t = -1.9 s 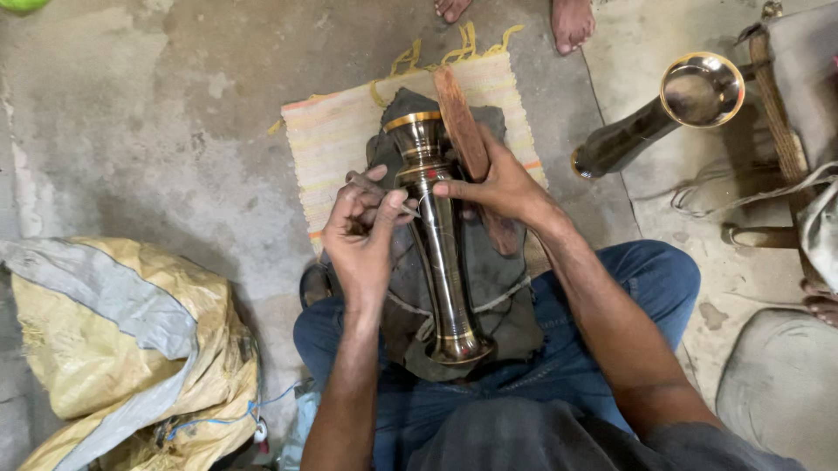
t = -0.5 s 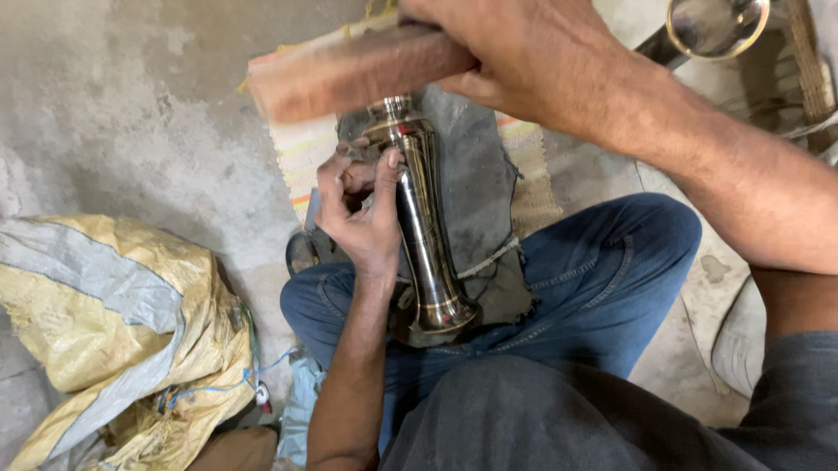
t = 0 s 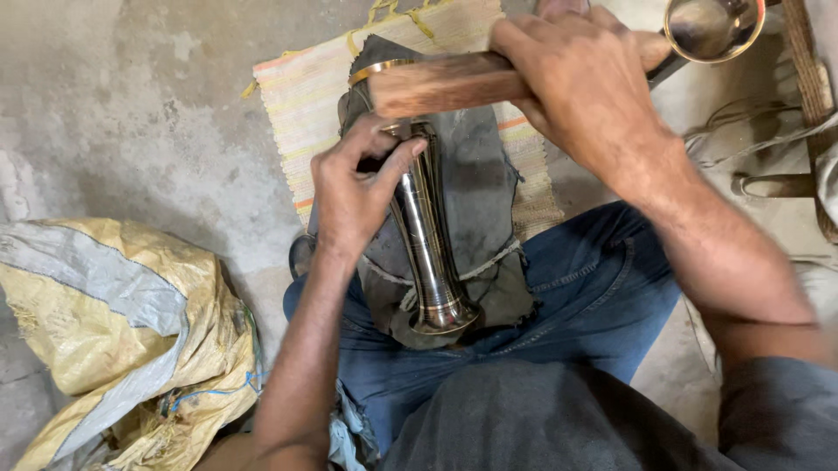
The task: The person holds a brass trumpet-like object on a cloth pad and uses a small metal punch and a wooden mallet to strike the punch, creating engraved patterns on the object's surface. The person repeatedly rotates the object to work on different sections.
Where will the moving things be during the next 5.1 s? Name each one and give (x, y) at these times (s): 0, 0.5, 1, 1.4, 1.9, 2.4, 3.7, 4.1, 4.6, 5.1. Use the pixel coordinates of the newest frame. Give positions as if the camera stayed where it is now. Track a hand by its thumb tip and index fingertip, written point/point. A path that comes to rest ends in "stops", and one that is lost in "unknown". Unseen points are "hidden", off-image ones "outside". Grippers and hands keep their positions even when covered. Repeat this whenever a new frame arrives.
wooden stick mallet: (504, 75) (528, 98) (538, 117) (553, 106) (510, 130) (405, 31) outside (430, 3) (454, 4) (471, 5)
small metal punch: (390, 130) (443, 120) (442, 120) (447, 122) (409, 160) (339, 141) (336, 134) (345, 127) (355, 122) (376, 94)
left hand: (417, 147)/(399, 115) (439, 154)/(439, 120) (436, 152)/(440, 107) (442, 155)/(454, 119) (428, 185)/(416, 149) (363, 145)/(340, 136) (358, 132)/(338, 142) (363, 128)/(347, 140) (379, 120)/(358, 127) (404, 110)/(383, 76)
right hand: (515, 86)/(521, 61) (533, 134)/(548, 113) (540, 139)/(556, 108) (529, 125)/(557, 116) (536, 157)/(531, 112) (419, 44)/outside outside (427, 9)/outside (455, 8)/outside (500, 48)/outside

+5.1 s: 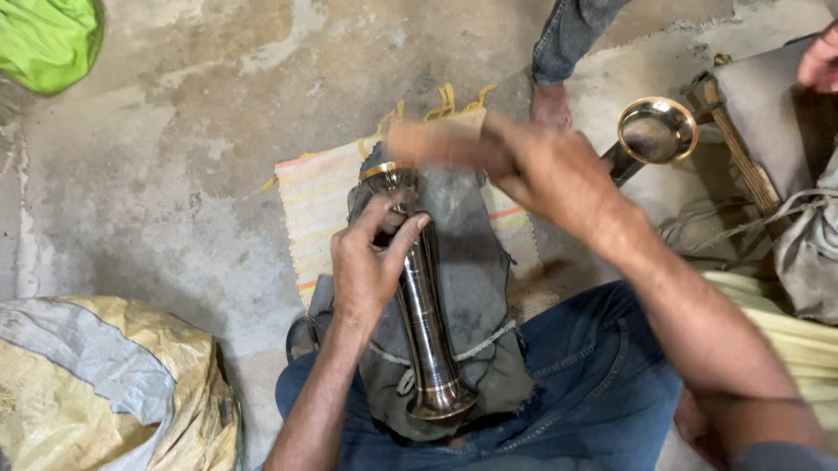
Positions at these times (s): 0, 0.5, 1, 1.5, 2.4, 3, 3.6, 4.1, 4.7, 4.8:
wooden stick mallet: (478, 150) (519, 200) (544, 210) (517, 225) outside outside (500, 215) (522, 201) (523, 212) (524, 214)
small metal punch: (399, 209) (454, 205) (461, 210) (462, 215) (366, 215) (366, 241) (419, 195) (443, 204) (458, 218) (456, 217)
left hand: (422, 223)/(406, 196) (453, 227)/(455, 192) (456, 233)/(463, 202) (457, 236)/(469, 206) (376, 221)/(370, 197) (372, 242)/(367, 227) (432, 218)/(421, 181) (443, 234)/(442, 201) (451, 242)/(458, 210) (448, 240)/(455, 208)
right hand: (500, 181)/(493, 143) (525, 226)/(533, 194) (514, 236)/(528, 220) (517, 240)/(530, 226) outside outside (503, 252)/(513, 220) (517, 227)/(532, 205) (520, 226)/(540, 219) (521, 225)/(540, 207)

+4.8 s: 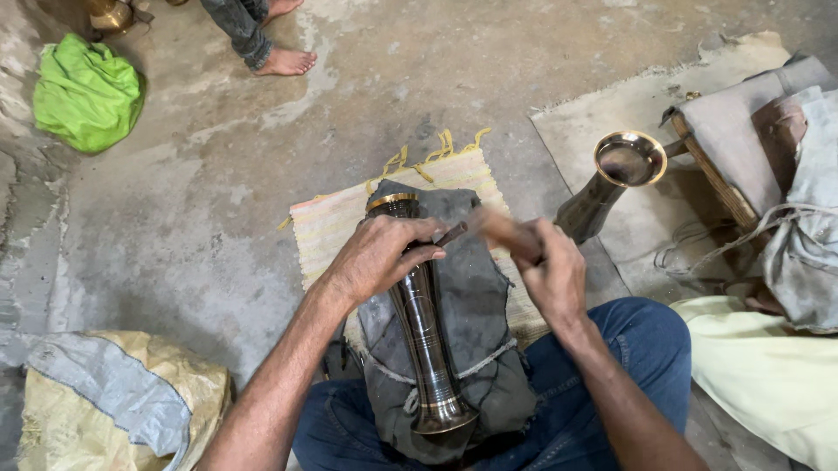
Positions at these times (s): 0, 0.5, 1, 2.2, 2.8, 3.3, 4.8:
wooden stick mallet: (511, 235) (483, 177) (460, 186) (445, 184) (466, 188) (498, 200) (500, 245)
small metal punch: (446, 237) (403, 227) (386, 238) (384, 242) (394, 241) (426, 235) (436, 240)
left hand: (440, 257)/(446, 230) (418, 247)/(405, 217) (401, 246)/(385, 227) (405, 254)/(388, 240) (409, 256)/(393, 233) (433, 258)/(426, 227) (431, 262)/(434, 236)
right hand: (509, 246)/(525, 229) (492, 219)/(495, 192) (464, 194)/(445, 165) (459, 199)/(446, 179) (473, 204)/(474, 172) (502, 235)/(503, 210) (504, 260)/(514, 232)

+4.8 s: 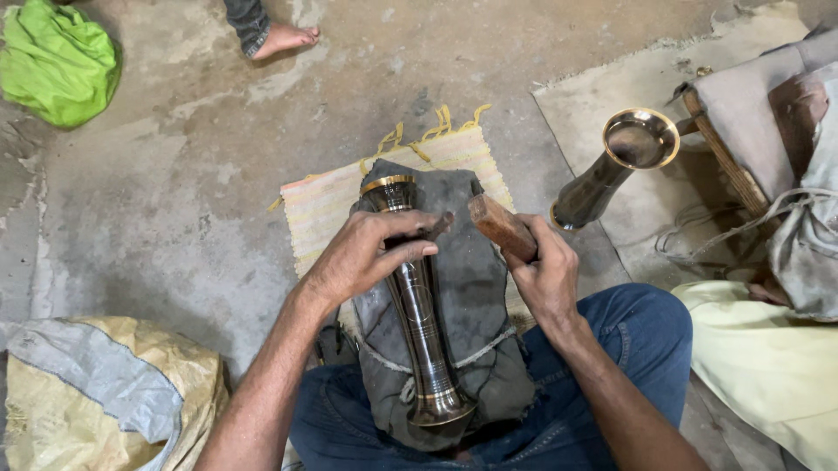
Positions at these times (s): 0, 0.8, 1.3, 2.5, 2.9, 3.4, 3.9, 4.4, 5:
wooden stick mallet: (504, 229) (517, 249) (503, 228) (387, 190) (404, 194) (474, 233) (557, 220) (543, 249) (485, 204)
small metal punch: (437, 226) (451, 249) (436, 236) (355, 273) (359, 274) (407, 217) (444, 237) (445, 248) (405, 225)
left hand: (432, 249)/(435, 221) (440, 267)/(452, 242) (429, 256)/(431, 228) (372, 268)/(356, 266) (376, 267)/(357, 272) (413, 240)/(406, 205) (430, 255)/(441, 230) (431, 264)/(444, 240) (407, 247)/(404, 213)
right hand: (508, 245)/(519, 216) (520, 246)/(536, 237) (508, 237)/(519, 221) (379, 190)/(357, 176) (399, 193)/(369, 177) (482, 257)/(476, 217) (512, 230)/(527, 225) (512, 252)/(526, 240) (488, 213)/(495, 188)

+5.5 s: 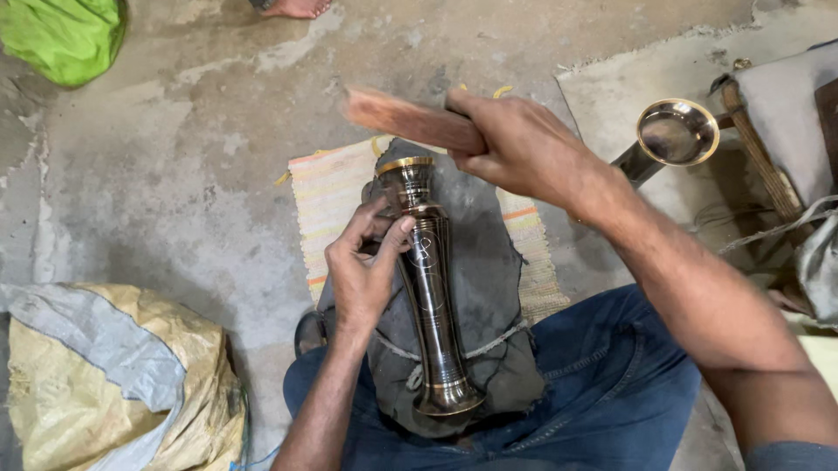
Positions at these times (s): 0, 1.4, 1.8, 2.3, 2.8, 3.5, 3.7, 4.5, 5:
wooden stick mallet: (439, 128) (418, 135) (458, 141) (426, 139) (397, 145) (427, 146) (405, 126) (487, 149) (520, 157)
small metal punch: (394, 209) (375, 225) (387, 227) (392, 219) (378, 226) (378, 232) (371, 229) (405, 217) (437, 207)
left hand: (409, 226)/(391, 199) (392, 230)/(372, 218) (402, 226)/(380, 207) (412, 226)/(393, 208) (396, 232)/(378, 227) (389, 233)/(369, 219) (389, 233)/(367, 222) (417, 232)/(402, 204) (440, 240)/(432, 205)
right hand: (470, 159)/(458, 127) (426, 156)/(405, 118) (445, 143)/(424, 121) (441, 172)/(436, 132) (394, 183)/(404, 143) (432, 151)/(404, 127) (414, 141)/(409, 117) (483, 154)/(471, 126) (513, 203)/(520, 183)

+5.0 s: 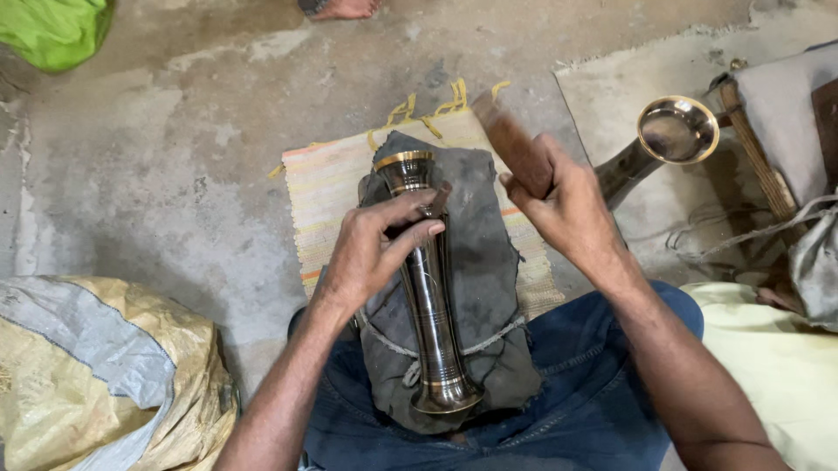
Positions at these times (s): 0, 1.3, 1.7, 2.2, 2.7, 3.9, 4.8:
wooden stick mallet: (520, 153) (558, 250) (553, 250) (549, 228) (524, 246) (471, 217) (421, 200)
small metal punch: (436, 203) (464, 248) (463, 253) (441, 216) (461, 244) (347, 180) (378, 263)
left hand: (438, 236)/(431, 201) (446, 264)/(463, 240) (445, 266)/(461, 242) (435, 238)/(440, 207) (447, 258)/(461, 232) (345, 188)/(349, 176) (396, 269)/(376, 252)
right hand: (512, 199)/(519, 180) (527, 230)/(542, 233) (535, 240)/(549, 235) (530, 226)/(550, 232) (532, 226)/(546, 225) (442, 239)/(454, 202) (399, 233)/(431, 176)

